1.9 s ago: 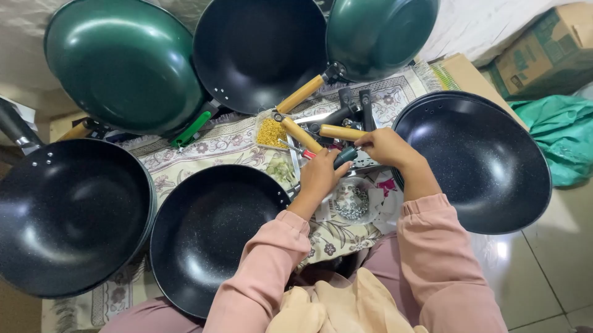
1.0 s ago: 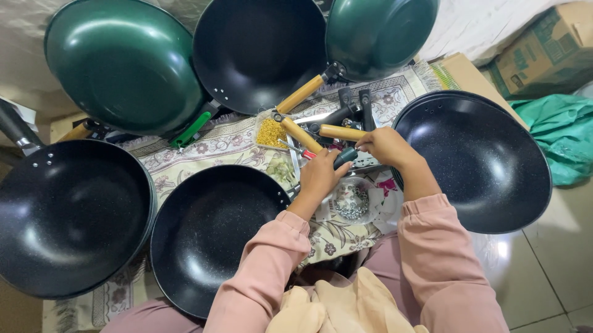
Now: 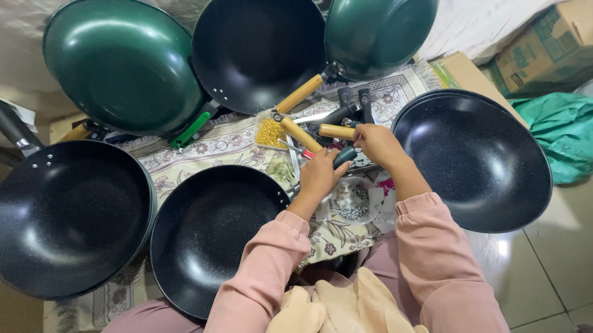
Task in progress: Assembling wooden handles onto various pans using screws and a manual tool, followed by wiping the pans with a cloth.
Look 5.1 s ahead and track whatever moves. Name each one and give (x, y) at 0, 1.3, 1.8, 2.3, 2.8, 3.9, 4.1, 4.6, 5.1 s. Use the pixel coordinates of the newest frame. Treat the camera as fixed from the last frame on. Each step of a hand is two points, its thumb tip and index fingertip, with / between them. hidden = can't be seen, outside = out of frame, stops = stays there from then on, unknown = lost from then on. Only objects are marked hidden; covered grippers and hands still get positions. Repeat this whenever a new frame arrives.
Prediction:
left hand: (348, 165)/(338, 157) (348, 166)/(338, 157) (349, 165)/(339, 156) (349, 165)/(339, 156) (348, 165)/(338, 156) (337, 171)/(336, 154) (337, 170)/(336, 152) (322, 180)/(314, 170) (320, 183)/(311, 173)
right hand: (357, 145)/(356, 142) (363, 147)/(359, 145) (364, 155)/(359, 148) (367, 155)/(359, 146) (365, 155)/(357, 147) (365, 151)/(357, 149) (364, 149)/(355, 148) stops

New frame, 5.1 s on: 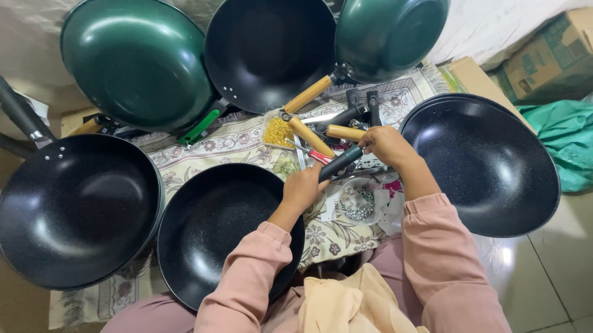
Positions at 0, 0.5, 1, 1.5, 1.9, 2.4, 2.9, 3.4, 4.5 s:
left hand: (326, 184)/(317, 173) (326, 183)/(317, 173) (326, 182)/(317, 173) (326, 182)/(317, 173) (327, 182)/(317, 174) (328, 182)/(318, 173) (314, 163)/(307, 160) (267, 137)/(267, 138) (266, 138)/(270, 137)
right hand: (366, 152)/(363, 149) (366, 150)/(360, 145) (363, 147)/(360, 146) (363, 144)/(362, 145) (364, 144)/(364, 146) (364, 145)/(363, 145) (332, 129)/(333, 126) (277, 136)/(277, 139) (275, 134)/(276, 139)

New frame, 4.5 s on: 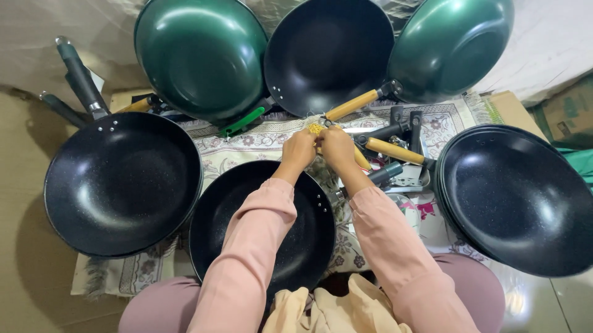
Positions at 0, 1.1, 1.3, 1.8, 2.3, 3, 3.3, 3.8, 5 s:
short gold bead chain: hidden (323, 130) (321, 138) (320, 185) (318, 204) (330, 204) (341, 210) (359, 208) hidden
left hand: (310, 143)/(314, 143) (317, 137)/(320, 134) (323, 140)/(325, 137) (312, 183)/(311, 181) (307, 199)/(306, 206) (321, 206)/(317, 209) (340, 213)/(340, 212) (355, 208)/(352, 208) (357, 206)/(357, 207)
right hand: (320, 140)/(319, 145) (326, 138)/(323, 130) (324, 143)/(322, 136) (330, 188)/(330, 189) (336, 206)/(333, 212) (340, 206)/(348, 207) (342, 219)/(339, 210) (364, 211)/(365, 209) (375, 190)/(376, 190)

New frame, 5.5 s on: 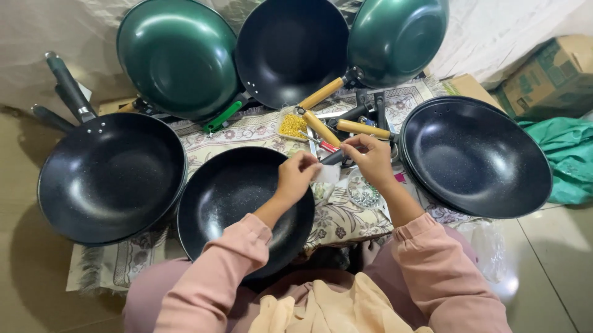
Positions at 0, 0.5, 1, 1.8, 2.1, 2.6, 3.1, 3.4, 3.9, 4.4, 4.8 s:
short gold bead chain: (339, 148) (297, 171) (298, 172) (293, 174) (292, 174) (293, 173) (293, 173) (294, 174) hidden hidden hidden
pink and white paper tag: (327, 173) (294, 185) (292, 183) (298, 188) stops
left hand: (321, 166)/(316, 164) (298, 185)/(299, 175) (294, 178)/(294, 173) (292, 185)/(294, 177) (293, 186)/(295, 177) (294, 185)/(295, 177) (295, 185)/(295, 177) (295, 185)/(295, 177) (296, 186)/(296, 174) (296, 183)/(297, 174) (289, 183)/(297, 175)
right hand: (341, 148)/(343, 145) (297, 175)/(296, 168) (297, 176)/(296, 171) (296, 174)/(294, 170) (296, 174)/(295, 170) stops

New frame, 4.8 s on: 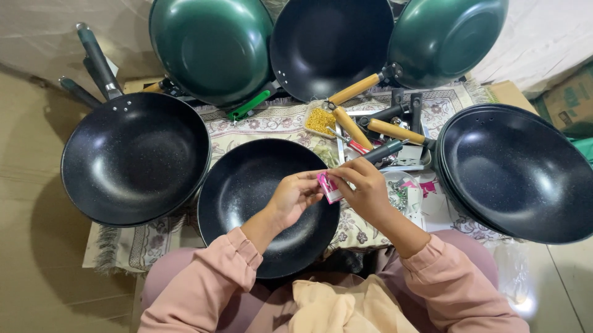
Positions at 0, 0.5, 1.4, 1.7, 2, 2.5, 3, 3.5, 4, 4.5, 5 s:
short gold bead chain: hidden hidden (323, 176) (325, 179) (319, 176) (322, 173) (321, 178) (324, 179) (324, 180) (328, 181) (368, 162)
pink and white paper tag: (329, 188) (329, 187) (326, 192) (320, 181) (308, 178) (305, 176) (307, 183) (313, 187) (316, 185) (322, 182) hidden
left hand: (319, 180)/(327, 172) (323, 179)/(326, 177) (320, 173)/(326, 184) (314, 169)/(318, 183) (305, 167)/(308, 179) (299, 165)/(301, 171) (303, 166)/(303, 174) (307, 165)/(305, 174) (304, 160)/(304, 170) (320, 169)/(319, 177) (366, 158)/(365, 164)
right hand: (333, 174)/(331, 173) (331, 174)/(329, 171) (329, 179)/(329, 176) (328, 181)/(329, 178) (330, 181)/(332, 179) (334, 178)/(335, 176) (332, 180)/(333, 178) (332, 181)/(332, 178) (333, 181)/(332, 177) (335, 180)/(335, 175) (370, 166)/(371, 160)

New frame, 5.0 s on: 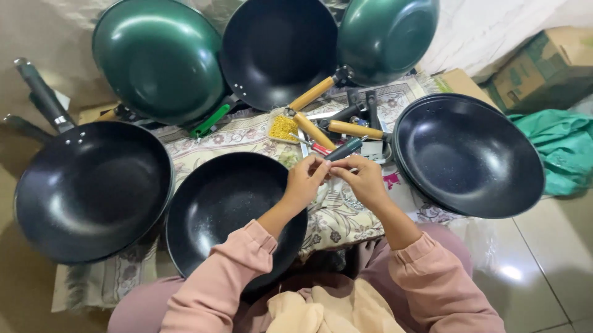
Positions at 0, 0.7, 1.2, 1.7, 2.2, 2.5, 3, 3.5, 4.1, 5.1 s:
short gold bead chain: (330, 166) (365, 134) (365, 135) (365, 137) (368, 137) (367, 137) (366, 135) (366, 133) (369, 132) (369, 128)
left hand: (327, 163)/(327, 169) (360, 133)/(361, 131) (361, 129)/(363, 131) (364, 129)/(364, 131) (368, 131)/(367, 130) (367, 135)/(367, 129) (366, 132)/(360, 127) (370, 123)/(358, 121) (368, 123)/(356, 121) (369, 137)/(373, 125)
right hand: (332, 170)/(332, 165) (370, 143)/(370, 144) (368, 140)/(365, 141) (367, 143)/(367, 143) (368, 141)/(367, 140) (367, 140)/(366, 139) (367, 139)/(367, 139) (366, 139)/(368, 138) (371, 136)/(373, 131) (370, 127)/(372, 127)

